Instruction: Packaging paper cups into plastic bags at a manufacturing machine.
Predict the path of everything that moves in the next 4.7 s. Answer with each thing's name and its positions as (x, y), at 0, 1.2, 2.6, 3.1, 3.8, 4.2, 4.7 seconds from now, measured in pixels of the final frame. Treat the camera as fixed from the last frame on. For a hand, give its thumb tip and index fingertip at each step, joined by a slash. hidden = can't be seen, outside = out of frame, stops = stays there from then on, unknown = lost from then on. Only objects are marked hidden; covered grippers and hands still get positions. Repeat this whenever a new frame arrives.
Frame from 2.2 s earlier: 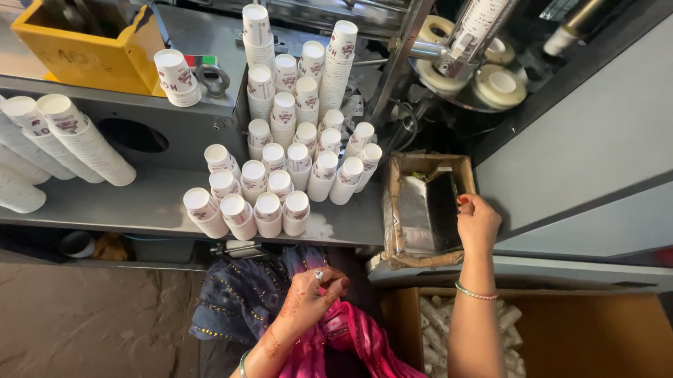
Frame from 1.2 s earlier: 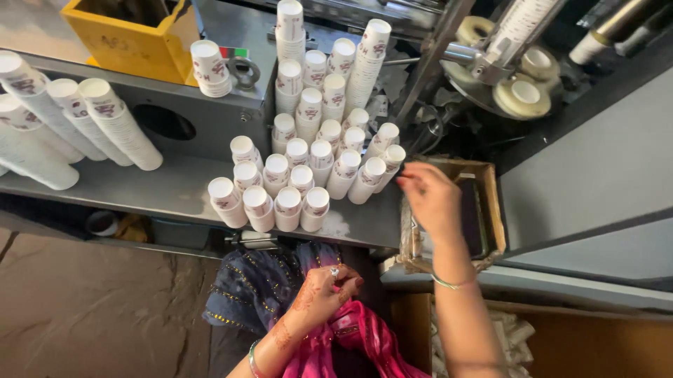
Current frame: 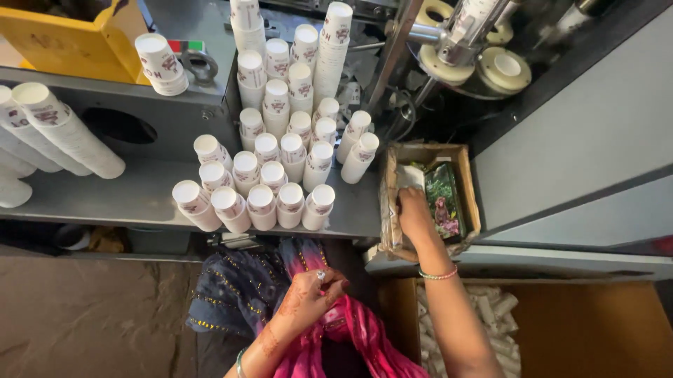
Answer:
clear plastic bag: hidden hidden hidden hidden hidden (407, 201) (368, 267)
left hand: (343, 282)/(344, 279) (206, 356)/(223, 336) unknown
right hand: (405, 203)/(400, 198) (411, 205)/(403, 194) (409, 202)/(403, 191) (399, 179)/(396, 170) (410, 171)/(411, 166) (423, 206)/(419, 199) (379, 261)/(377, 259)

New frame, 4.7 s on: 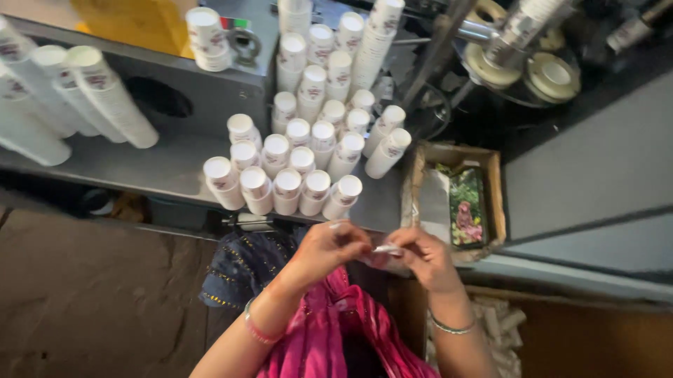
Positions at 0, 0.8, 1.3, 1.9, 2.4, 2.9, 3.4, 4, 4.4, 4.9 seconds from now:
short stack of paper cups: (342, 197) (342, 197) (342, 197) (332, 275) (362, 312) hidden hidden hidden hidden hidden
clear plastic bag: (387, 255) (369, 284) (391, 222) (328, 286) (355, 313) hidden hidden hidden hidden hidden
left hand: (366, 250)/(367, 244) (349, 263)/(345, 268) (336, 220)/(341, 219) (327, 227)/(329, 219) (374, 285)/(371, 269) (374, 261)/(373, 259) (364, 262)/(362, 261) (360, 266)/(358, 262) (360, 267)/(358, 264) (351, 265)/(351, 262)
right hand: (399, 251)/(397, 250) (362, 261)/(366, 263) (372, 196)/(372, 197) (347, 221)/(346, 219) (372, 297)/(380, 277) (456, 218)/(455, 217) (469, 209)/(467, 205) (494, 201)/(490, 198) (494, 201)/(490, 198) (489, 200)/(485, 192)

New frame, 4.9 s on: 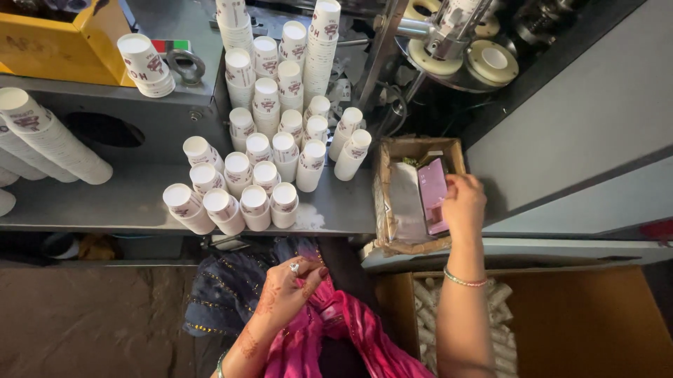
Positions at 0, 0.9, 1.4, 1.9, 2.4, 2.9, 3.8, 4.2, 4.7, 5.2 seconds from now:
short stack of paper cups: (352, 154) (352, 154) (352, 154) (340, 178) (306, 216) (306, 216) (325, 228) (340, 307) (339, 312) hidden
clear plastic bag: hidden (372, 249) (338, 269) (335, 301) (333, 282) (338, 298) (356, 209) (340, 307) (339, 312) hidden
left hand: (323, 272)/(323, 269) (340, 233)/(343, 233) (318, 239)/(317, 244) (331, 291)/(329, 288) (314, 284)/(321, 272) (316, 271)/(316, 277) (302, 234)/(303, 233) (315, 231)/(314, 225) (355, 286)/(351, 271) (334, 268)/(338, 266)
right hand: (451, 186)/(447, 179) (398, 250)/(394, 243) (353, 266)/(350, 267) (347, 173)/(358, 166) (333, 253)/(327, 240) (324, 278)/(325, 278) (331, 212)/(327, 214) (324, 246)/(319, 246) (355, 305)/(366, 291) (400, 200)/(398, 194)

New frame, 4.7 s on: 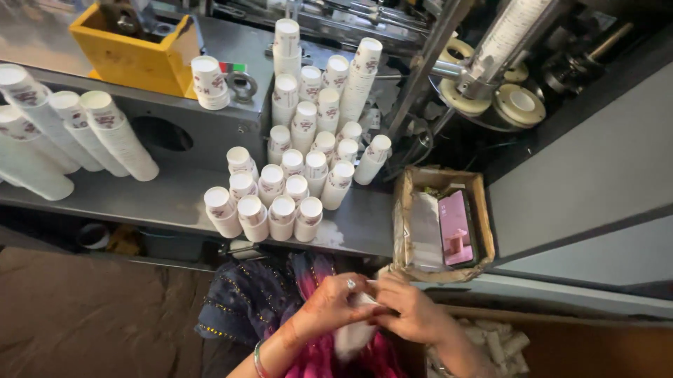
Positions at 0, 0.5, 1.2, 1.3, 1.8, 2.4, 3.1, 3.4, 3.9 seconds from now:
short stack of paper cups: (336, 184) (336, 184) (336, 184) (336, 184) (336, 184) (336, 184) (329, 225) stops
clear plastic bag: hidden hidden (395, 279) (382, 280) (366, 297) (343, 307) (371, 319) (366, 307) (353, 314)
left hand: (373, 304)/(370, 288) (354, 283)/(358, 282) (376, 265)/(374, 257) (372, 266)/(374, 263) (350, 272)/(349, 272) (336, 266)/(339, 262) (343, 297)/(343, 293) (339, 280)/(350, 264) (351, 293)/(338, 297)
right hand: (372, 322)/(384, 310) (420, 226)/(419, 219) (404, 275)/(405, 270) (390, 282)/(393, 280) (367, 281)/(371, 278) (355, 288)/(361, 285) (337, 227)/(346, 213) (354, 275)/(341, 269) (349, 283)/(351, 281)

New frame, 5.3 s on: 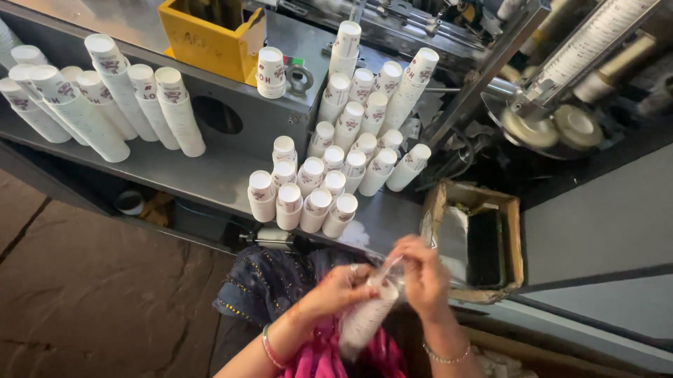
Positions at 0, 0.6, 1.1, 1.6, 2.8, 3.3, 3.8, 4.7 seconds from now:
short stack of paper cups: (368, 315) (489, 356) hidden hidden hidden hidden hidden hidden
short stack of paper cups: (377, 172) (377, 172) (373, 177) (358, 226) (358, 226) (358, 226) (358, 226) (364, 313)
clear plastic bag: (368, 313) (489, 356) hidden hidden hidden hidden hidden hidden
clear plastic bag: hidden (369, 306) (347, 313) (343, 322) (349, 291) (406, 317) (379, 301) (363, 316)
left hand: (376, 284)/(378, 287) (380, 281)/(376, 279) (362, 287)/(355, 283) (367, 277)/(362, 273) (344, 266)/(346, 262) (346, 270)/(351, 263) (377, 304)/(374, 301) (349, 248)/(351, 242)
right hand: (395, 256)/(396, 254) (470, 314)/(472, 303) (378, 173)/(387, 163) (382, 254)/(385, 243) (373, 323)/(373, 314) (388, 276)/(382, 283) (362, 255)/(365, 257) (369, 257)/(368, 254)

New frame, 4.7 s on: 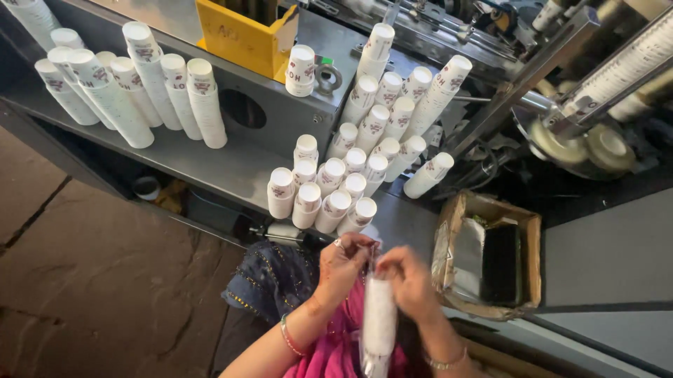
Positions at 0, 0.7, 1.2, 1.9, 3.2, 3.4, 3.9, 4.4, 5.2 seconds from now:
short stack of paper cups: (379, 317) (475, 347) hidden hidden hidden hidden hidden hidden hidden
short stack of paper cups: (357, 216) (357, 216) (386, 184) (386, 190) stops
long stack of paper cups: hidden hidden hidden hidden (432, 225) (407, 231) (399, 213) (395, 206) (428, 231)
clear plastic bag: (377, 320) (474, 347) hidden hidden hidden hidden hidden hidden hidden
left hand: (368, 250)/(370, 244) (367, 251)/(365, 248) (389, 221)/(387, 221) (382, 221)/(382, 220) (364, 262)/(359, 241) (372, 262)/(366, 235) (342, 242)/(341, 242) (349, 229)/(346, 238) (368, 238)/(367, 239)
right hand: (389, 262)/(388, 259) (466, 333)/(471, 320) outside unknown

